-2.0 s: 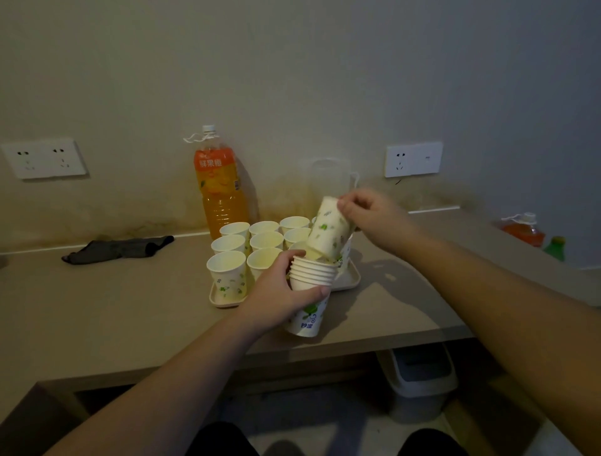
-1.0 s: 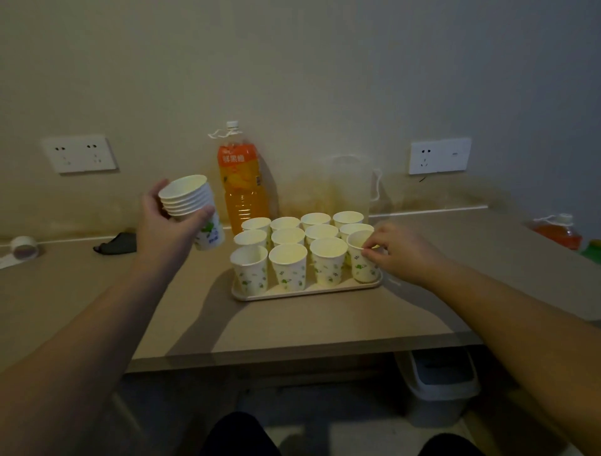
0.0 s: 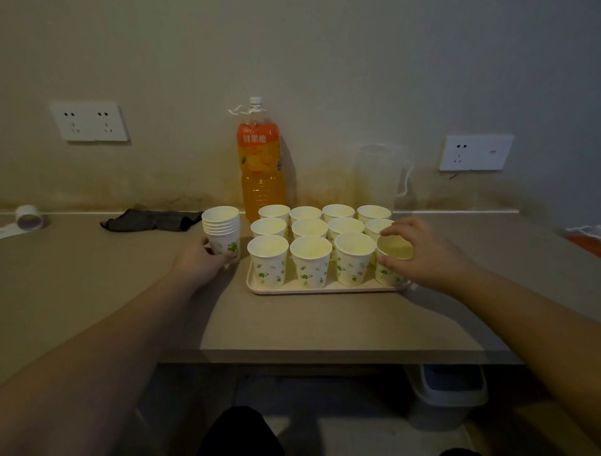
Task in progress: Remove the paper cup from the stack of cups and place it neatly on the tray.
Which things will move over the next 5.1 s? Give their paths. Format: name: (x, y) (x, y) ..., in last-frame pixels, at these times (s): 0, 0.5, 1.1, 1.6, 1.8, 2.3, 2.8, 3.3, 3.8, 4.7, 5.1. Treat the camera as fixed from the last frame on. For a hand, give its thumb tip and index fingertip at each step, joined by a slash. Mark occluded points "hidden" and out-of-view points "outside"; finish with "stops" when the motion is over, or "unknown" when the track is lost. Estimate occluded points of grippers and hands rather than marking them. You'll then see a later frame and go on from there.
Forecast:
stack of paper cups: (223, 234) (223, 224) (212, 199) (221, 198) stops
left hand: (235, 251)/(214, 238) (234, 235)/(211, 217) (217, 212)/(205, 200) (221, 204)/(210, 194) (222, 200)/(200, 186) (271, 202)/(259, 181) (367, 259)/(369, 235) (363, 247)/(365, 244) (369, 198)/(367, 198) (365, 204)/(364, 203) (367, 201)/(362, 202)
right hand: (377, 256)/(380, 231) (279, 201)/(278, 176) (202, 204)/(211, 177) (215, 201)/(223, 177) (218, 198)/(221, 172) (327, 172)/(321, 168) (389, 271)/(395, 215) (387, 265)/(394, 218) (393, 209)/(392, 202) (368, 238)/(370, 210) (369, 230)/(372, 207)

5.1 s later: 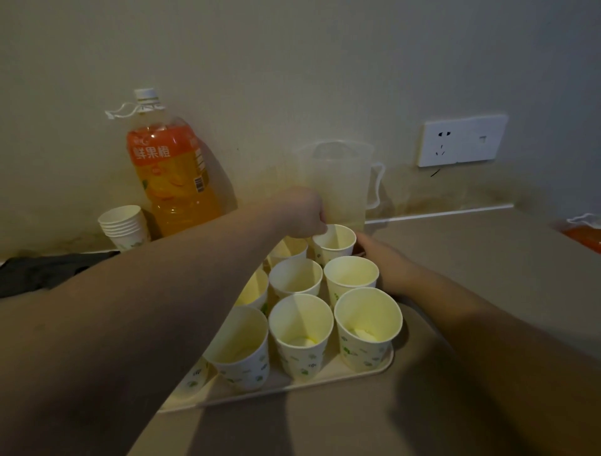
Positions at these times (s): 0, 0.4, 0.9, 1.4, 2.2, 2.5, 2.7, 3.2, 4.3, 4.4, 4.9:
left hand: (326, 224)/(320, 224) (340, 233)/(332, 231) (343, 259)/(327, 255) (338, 246)/(319, 249) (355, 286)/(333, 279) (344, 282)/(334, 281) (345, 287)/(337, 282) (349, 282)/(341, 278) (276, 282)/(271, 261) (257, 285)/(261, 251) (265, 289)/(269, 261)
right hand: (331, 267)/(333, 230) (383, 286)/(366, 256) (363, 323)/(353, 267) (348, 305)/(348, 260) (373, 365)/(369, 293) (364, 348)/(370, 282) (368, 349)/(371, 284) (360, 357)/(371, 281) (321, 262)/(306, 256) (320, 266)/(306, 256) (314, 274)/(296, 268)

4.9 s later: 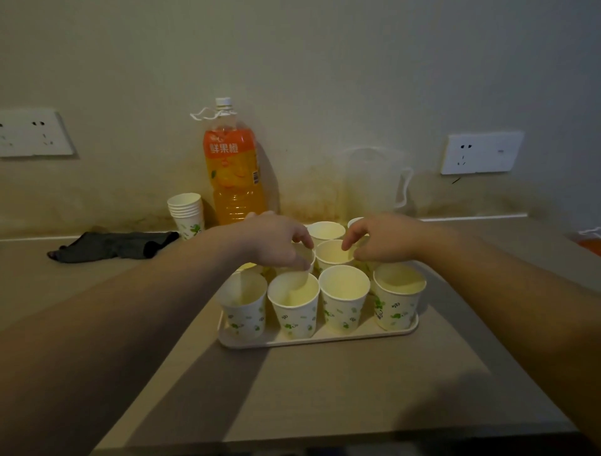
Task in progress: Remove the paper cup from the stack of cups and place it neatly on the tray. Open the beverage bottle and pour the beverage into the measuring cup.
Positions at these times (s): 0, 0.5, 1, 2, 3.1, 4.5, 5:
large orange juice bottle: (234, 168) (234, 168) (234, 168) (234, 168) (234, 168) (234, 176) (239, 182)
left hand: (316, 260)/(315, 241) (288, 228)/(296, 218) (290, 229)/(290, 220) (291, 225)/(287, 219) (238, 237)/(225, 240) (246, 171)/(197, 145) (248, 175)/(214, 147)
right hand: (355, 252)/(339, 247) (343, 235)/(331, 230) (310, 239)/(310, 215) (309, 240)/(310, 214) (275, 236)/(281, 228) (221, 114)/(234, 89) (210, 96)/(228, 107)

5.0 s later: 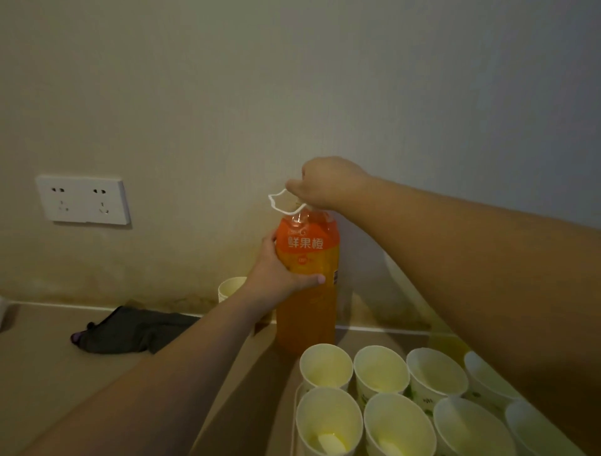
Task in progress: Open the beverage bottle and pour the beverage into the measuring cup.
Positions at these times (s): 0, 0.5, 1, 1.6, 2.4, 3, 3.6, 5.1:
large orange juice bottle: (307, 274) (311, 276) (311, 277) (309, 276) (354, 200) (525, 185) outside (360, 202)
white bottle cap: hidden hidden hidden (321, 164) (493, 222) outside outside hidden
left hand: (326, 274)/(283, 230) (322, 300)/(293, 248) (323, 299)/(294, 248) (325, 295)/(289, 251) (387, 227)/(316, 163) outside/(469, 145) outside (395, 224)/(322, 169)
right hand: (292, 178)/(310, 189) (296, 181)/(301, 192) (298, 187)/(303, 188) (323, 164)/(303, 157) (508, 226)/(508, 222) outside outside (528, 315)/(539, 279)

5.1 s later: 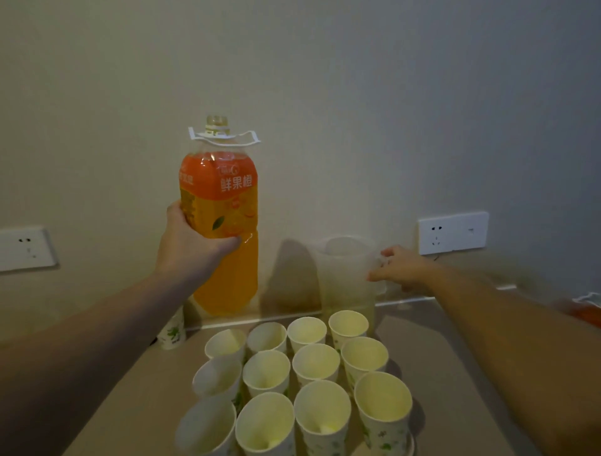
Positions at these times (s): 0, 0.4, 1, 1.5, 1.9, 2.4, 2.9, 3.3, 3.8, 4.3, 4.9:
large orange juice bottle: (221, 218) (205, 227) (131, 223) outside outside outside outside outside outside outside outside
clear plastic measuring jug: (347, 280) (340, 278) (293, 229) (74, 318) outside (5, 427) (15, 429) (47, 404) (65, 395) (69, 397) (71, 397)
left hand: (242, 230)/(191, 199) (229, 236)/(178, 211) (160, 231)/(99, 204) outside outside outside outside outside outside outside outside
right hand: (365, 279)/(382, 253) (355, 280)/(366, 281) (301, 218)/(325, 214) (59, 293)/(94, 284) outside/(23, 389) outside/(31, 390) (1, 410)/(41, 397) (34, 386)/(73, 376) (49, 378)/(88, 373) (54, 383)/(93, 377) (60, 383)/(95, 379)

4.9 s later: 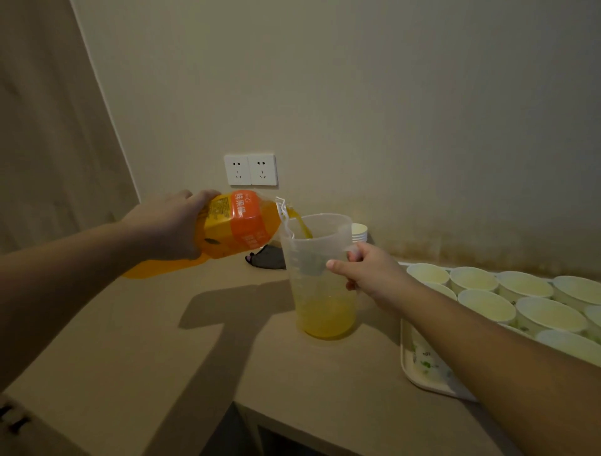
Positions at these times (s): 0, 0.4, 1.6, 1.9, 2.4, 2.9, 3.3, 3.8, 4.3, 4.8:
large orange juice bottle: (208, 230) (211, 228) (209, 222) (209, 222) (208, 221) stops
left hand: (217, 259)/(223, 188) (220, 258)/(227, 185) (223, 253)/(234, 178) stops
right hand: (328, 261)/(353, 265) (329, 262)/(356, 266) (335, 266)/(362, 272) stops

